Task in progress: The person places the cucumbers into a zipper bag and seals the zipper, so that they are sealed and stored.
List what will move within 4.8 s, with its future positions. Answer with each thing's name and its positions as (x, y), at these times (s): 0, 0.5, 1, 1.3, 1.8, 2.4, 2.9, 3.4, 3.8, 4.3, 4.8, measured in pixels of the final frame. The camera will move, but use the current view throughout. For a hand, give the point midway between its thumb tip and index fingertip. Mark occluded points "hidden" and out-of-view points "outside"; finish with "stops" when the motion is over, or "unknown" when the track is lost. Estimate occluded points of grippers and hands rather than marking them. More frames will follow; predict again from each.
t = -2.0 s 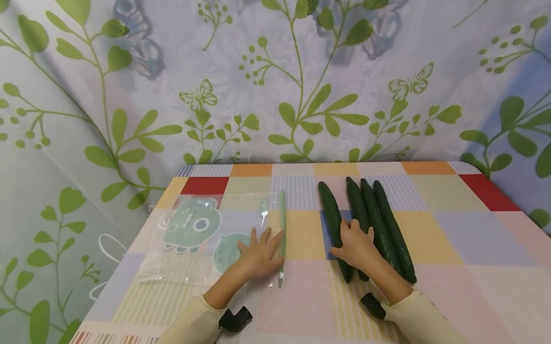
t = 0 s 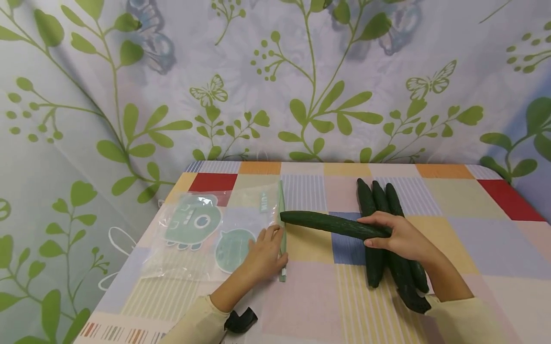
clear zipper bag with green print: (217, 234) (225, 226) (222, 228) (220, 228) (217, 230) (211, 231) (212, 232) (216, 236) (214, 238) stops
dark green cucumber: (336, 225) (328, 234) (307, 237) (303, 237) (303, 240) (296, 241) (295, 244) (273, 241) (253, 246) (254, 249) (252, 242)
left hand: (289, 241) (293, 236) (292, 239) (287, 240) (277, 247) (278, 242) (274, 244) (280, 244) (281, 247) stops
right hand: (366, 233) (353, 240) (336, 244) (336, 245) (334, 247) (326, 249) (326, 250) (302, 248) (283, 249) (302, 255) (302, 256)

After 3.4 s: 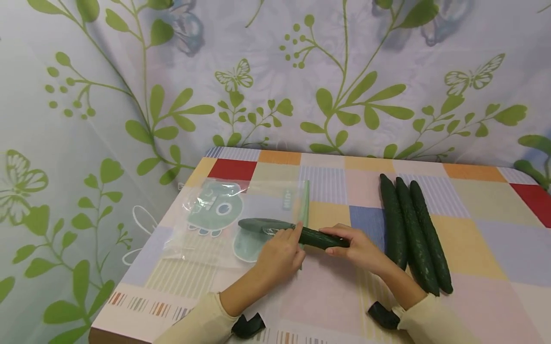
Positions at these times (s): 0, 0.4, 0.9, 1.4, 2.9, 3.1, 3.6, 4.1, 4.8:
dark green cucumber: (294, 232) (275, 236) (276, 238) (273, 231) (245, 234) (243, 234) (239, 241) (238, 245) (237, 245)
left hand: (305, 236) (305, 239) (305, 245) (304, 241) (290, 244) (290, 244) (287, 241) (290, 243) (291, 244)
right hand: (327, 241) (306, 242) (326, 248) (325, 250) (300, 251) (297, 252) (296, 249) (299, 254) (300, 254)

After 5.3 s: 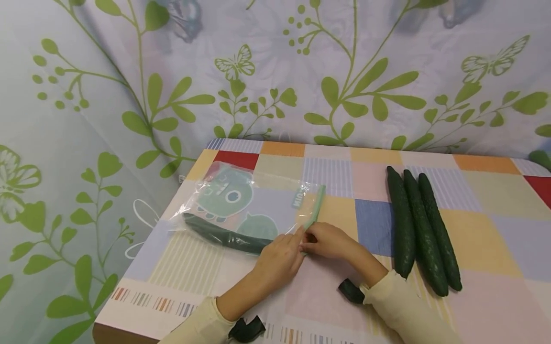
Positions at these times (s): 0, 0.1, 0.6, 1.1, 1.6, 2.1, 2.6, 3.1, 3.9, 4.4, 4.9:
dark green cucumber: (403, 221) (403, 221) (403, 221) (405, 223) (404, 223) (402, 222) (401, 220) (405, 212) (400, 224) (404, 231) (399, 238)
right hand: (308, 248) (308, 248) (337, 248) (408, 235) (407, 241) (406, 240) (412, 235) (434, 232) (445, 236) (455, 244) (450, 250)

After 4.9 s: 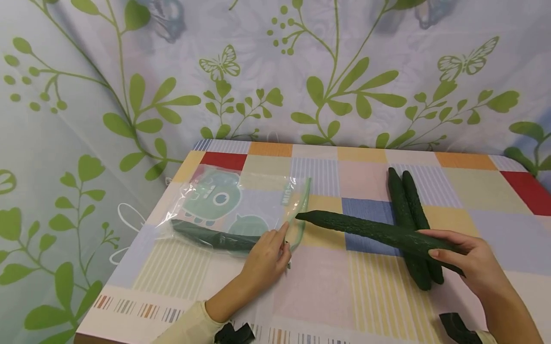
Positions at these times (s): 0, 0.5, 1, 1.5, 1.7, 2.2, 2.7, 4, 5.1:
dark green cucumber: (382, 233) (328, 233) (283, 225) (262, 227) (260, 228) (262, 229) (262, 228) (234, 222) (230, 220)
right hand: (429, 243) (367, 237) (323, 226) (299, 227) (297, 230) (307, 230) (324, 244) (293, 239) (406, 239)

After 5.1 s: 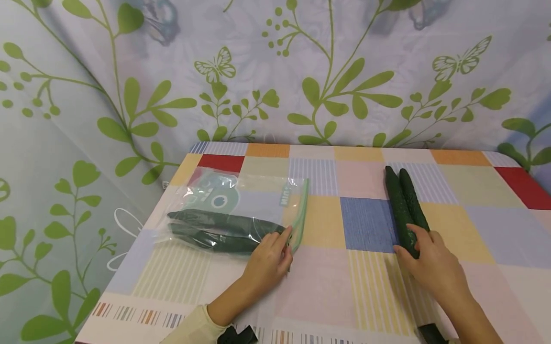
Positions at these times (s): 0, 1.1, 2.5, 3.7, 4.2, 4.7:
dark green cucumber: (404, 224) (404, 223) (382, 235) (333, 218) (298, 207) (273, 207)
right hand: (404, 238) (418, 244) (429, 245) (372, 224) (337, 212) (310, 210)

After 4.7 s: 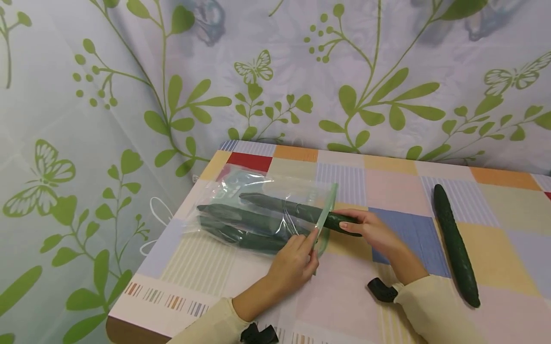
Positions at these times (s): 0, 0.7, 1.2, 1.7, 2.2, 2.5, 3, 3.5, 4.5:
dark green cucumber: (303, 212) (292, 219) (293, 219) (294, 219) (295, 219) (285, 216) (276, 213) (273, 212) (271, 212)
right hand: (341, 219) (328, 230) (329, 231) (346, 230) (354, 241) (345, 237) (332, 229) (326, 233) (369, 246)

